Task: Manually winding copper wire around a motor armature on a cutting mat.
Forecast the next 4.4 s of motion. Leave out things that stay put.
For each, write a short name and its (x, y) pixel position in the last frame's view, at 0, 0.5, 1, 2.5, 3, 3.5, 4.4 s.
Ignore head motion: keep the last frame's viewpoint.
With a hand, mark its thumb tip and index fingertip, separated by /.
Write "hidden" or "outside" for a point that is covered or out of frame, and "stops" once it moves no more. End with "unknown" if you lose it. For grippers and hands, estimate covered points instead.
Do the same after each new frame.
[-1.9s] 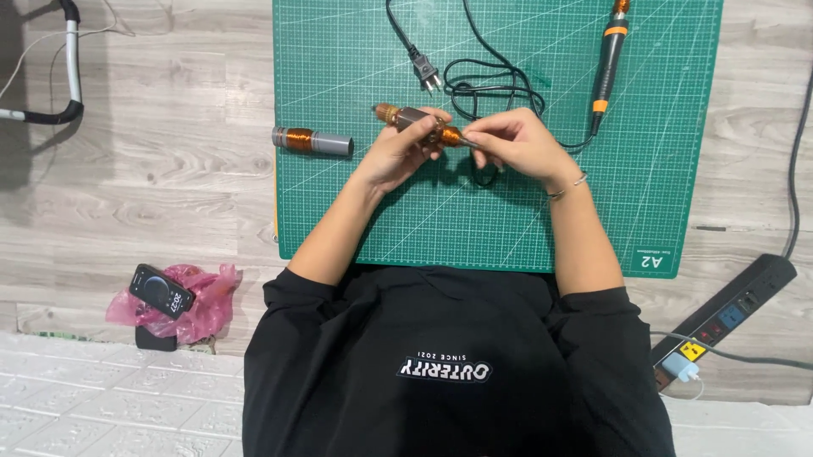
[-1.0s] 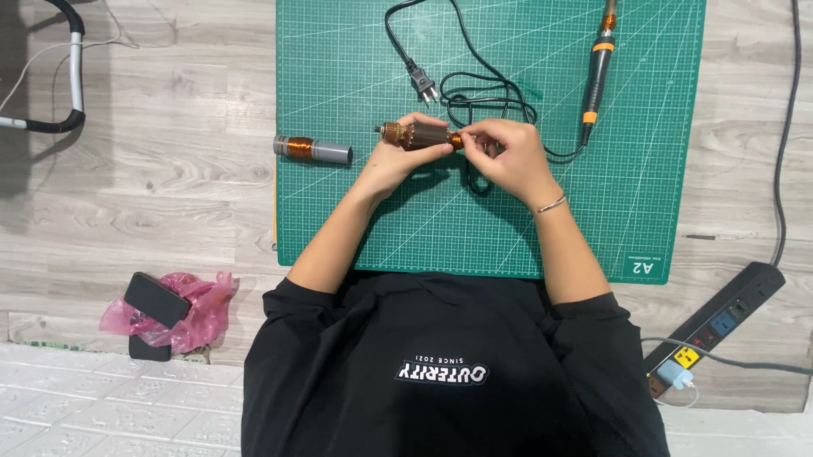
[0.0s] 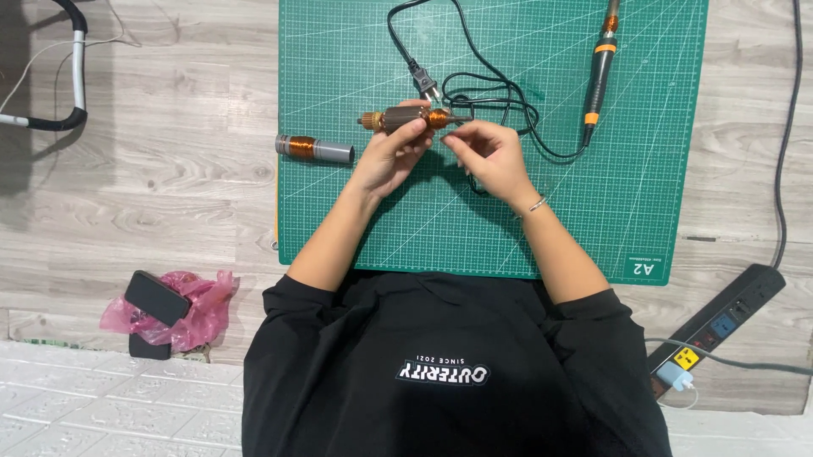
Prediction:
motor armature with copper winding: (406, 119) (426, 143) (421, 134) (433, 143) (413, 126) (400, 126) (375, 116)
left hand: (423, 124)/(425, 102) (446, 160)/(452, 144) (453, 144)/(442, 118) (458, 161)/(457, 143) (447, 131)/(435, 113) (433, 122)/(417, 104) (408, 115)/(395, 91)
right hand: (452, 140)/(448, 138) (473, 147)/(471, 149) (463, 139)/(465, 140) (484, 144)/(484, 146) (472, 129)/(474, 131) (466, 153)/(457, 149) (526, 145)/(510, 124)

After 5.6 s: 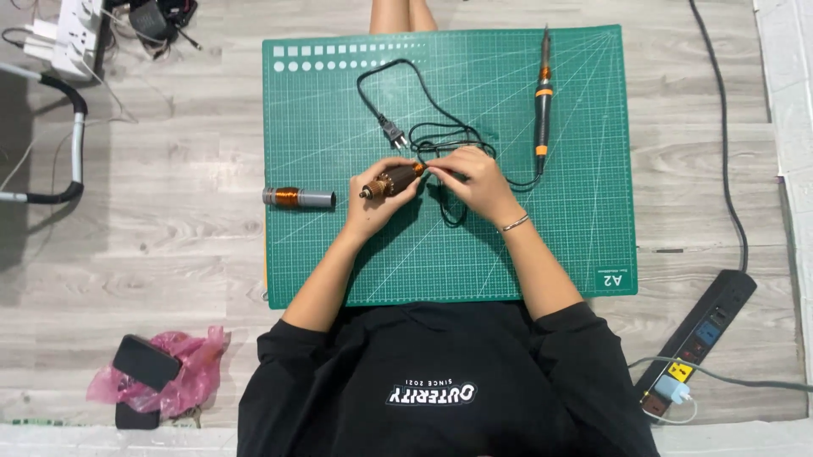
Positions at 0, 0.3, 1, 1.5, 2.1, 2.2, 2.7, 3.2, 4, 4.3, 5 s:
motor armature with copper winding: (394, 180) (398, 181) (372, 164) (387, 174) (401, 185) (401, 185) (416, 201) (406, 192) (379, 168) (385, 171) (405, 191)
left hand: (420, 182)/(413, 162) (423, 188)/(417, 166) (401, 163)/(391, 146) (401, 176)/(406, 159) (422, 200)/(421, 175) (421, 199)/(420, 172) (437, 227)/(436, 198) (432, 209)/(424, 186) (393, 165)/(395, 150) (391, 170)/(398, 161) (427, 209)/(425, 185)
right hand: (433, 168)/(430, 164) (441, 154)/(438, 151) (418, 183)/(416, 182) (428, 180)/(425, 179) (433, 198)/(435, 197) (428, 202)/(432, 203) (449, 187)/(450, 187) (449, 178)/(452, 179) (417, 188)/(416, 188) (427, 186)/(424, 184) (437, 182)/(437, 180)

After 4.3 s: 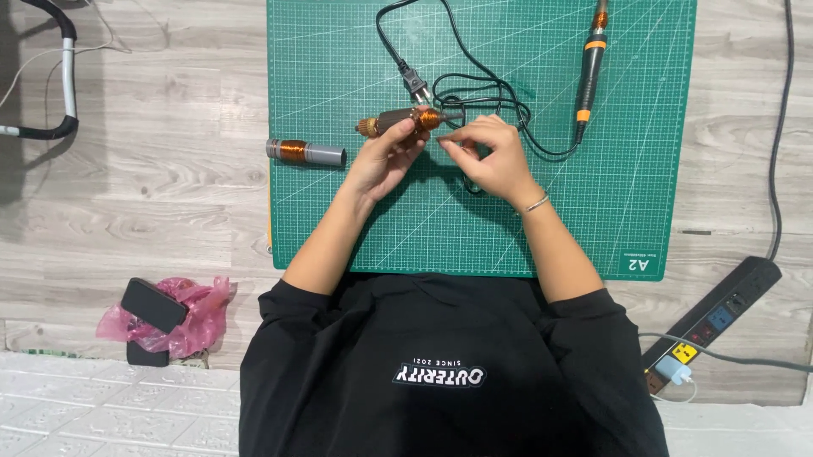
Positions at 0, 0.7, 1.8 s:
motor armature with copper winding: (400, 122) (422, 149) (397, 126)
left hand: (408, 122)/(416, 111) (447, 170)/(446, 142) (417, 122)/(418, 114)

